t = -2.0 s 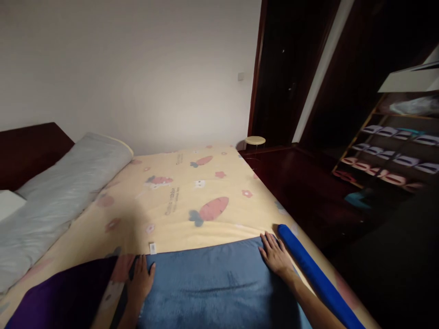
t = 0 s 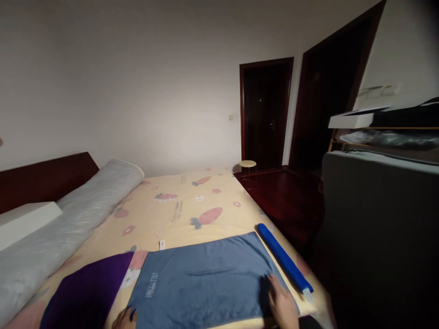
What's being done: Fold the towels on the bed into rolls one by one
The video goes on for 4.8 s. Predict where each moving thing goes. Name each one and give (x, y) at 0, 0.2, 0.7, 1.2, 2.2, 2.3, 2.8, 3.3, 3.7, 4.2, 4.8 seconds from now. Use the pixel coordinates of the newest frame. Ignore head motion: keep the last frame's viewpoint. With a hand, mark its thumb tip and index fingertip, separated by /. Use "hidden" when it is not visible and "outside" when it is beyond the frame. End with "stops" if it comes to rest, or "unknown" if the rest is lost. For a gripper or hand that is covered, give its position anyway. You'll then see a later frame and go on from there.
right hand: (271, 290)/(266, 277) (240, 288)/(242, 278) (215, 293)/(213, 296) (236, 283)/(234, 272) (259, 277)/(264, 268) (266, 281)/(270, 270) (225, 279)/(219, 266) (220, 262)/(219, 255) (216, 252)/(216, 244) (221, 241)/(219, 239) (225, 236)/(223, 236)

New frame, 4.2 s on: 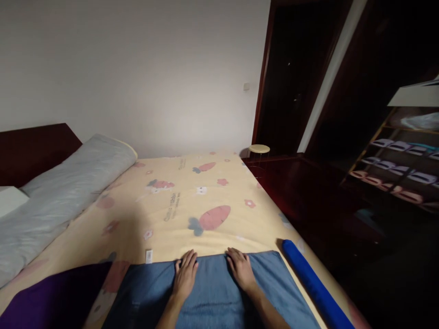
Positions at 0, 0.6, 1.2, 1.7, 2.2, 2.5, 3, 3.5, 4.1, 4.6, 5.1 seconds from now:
left hand: (195, 264)/(198, 254) (188, 254)/(189, 257) (210, 270)/(211, 253) (152, 267)/(154, 260) (150, 262)/(154, 257) (197, 273)/(199, 255) (156, 276)/(155, 260) (145, 277)/(145, 264) (225, 327)/(226, 302) outside unknown
right hand: (228, 258)/(224, 252) (233, 250)/(229, 247) (219, 271)/(213, 255) (262, 254)/(258, 250) (263, 248)/(261, 245) (228, 265)/(223, 252) (252, 266)/(249, 249) (259, 264)/(258, 250) (227, 325)/(219, 300) outside/(278, 309) outside/(251, 304)

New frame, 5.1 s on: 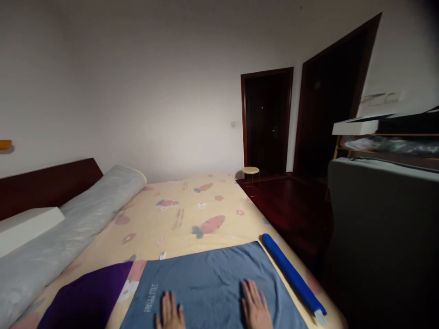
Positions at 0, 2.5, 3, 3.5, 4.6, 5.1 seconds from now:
right hand: (244, 301)/(243, 285) (194, 323)/(191, 302) (248, 279)/(250, 266) (249, 278)/(250, 265) (218, 288)/(211, 278) (239, 273)/(236, 262)

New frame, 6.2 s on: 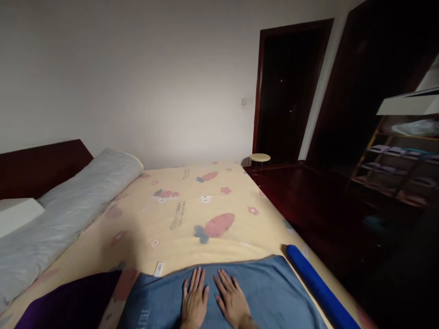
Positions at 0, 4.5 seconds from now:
gray-blue towel: (215, 302) (225, 299)
left hand: (204, 288)/(205, 271) (196, 239)/(197, 244)

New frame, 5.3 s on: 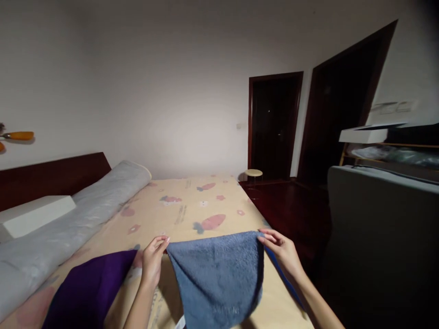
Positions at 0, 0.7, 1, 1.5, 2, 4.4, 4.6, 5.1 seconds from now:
gray-blue towel: (218, 276) (217, 265) (219, 277) (215, 278) (214, 272) (216, 281) stops
left hand: (169, 239)/(166, 240) (171, 248)/(169, 244) (171, 247)/(170, 246) (169, 248)/(166, 245) (168, 250)/(167, 250) (192, 321)/(191, 318) (200, 290)/(206, 281) (216, 302)/(215, 286)
right hand: (259, 236)/(258, 231) (263, 238)/(263, 235) (263, 239)/(264, 239) (261, 241)/(261, 239) (259, 241)/(261, 245) (257, 305)/(255, 308) (238, 289)/(230, 282) (218, 304)/(213, 287)

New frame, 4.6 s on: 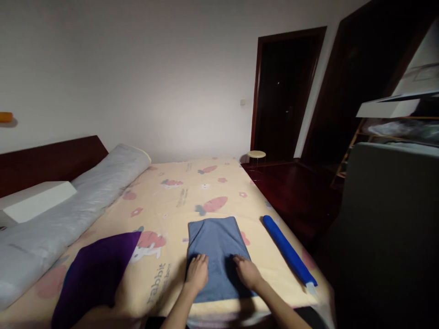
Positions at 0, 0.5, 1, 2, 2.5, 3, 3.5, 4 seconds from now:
left hand: (203, 269)/(209, 260) (218, 276)/(217, 262) (219, 276)/(216, 263) (210, 286)/(205, 269) (209, 268)/(210, 254) unknown
right hand: (240, 267)/(232, 260) (220, 278)/(215, 263) (220, 278)/(217, 264) (231, 278)/(235, 267) (228, 270)/(222, 256) (232, 262)/(229, 248) (236, 244)/(238, 234) (214, 241)/(212, 230)

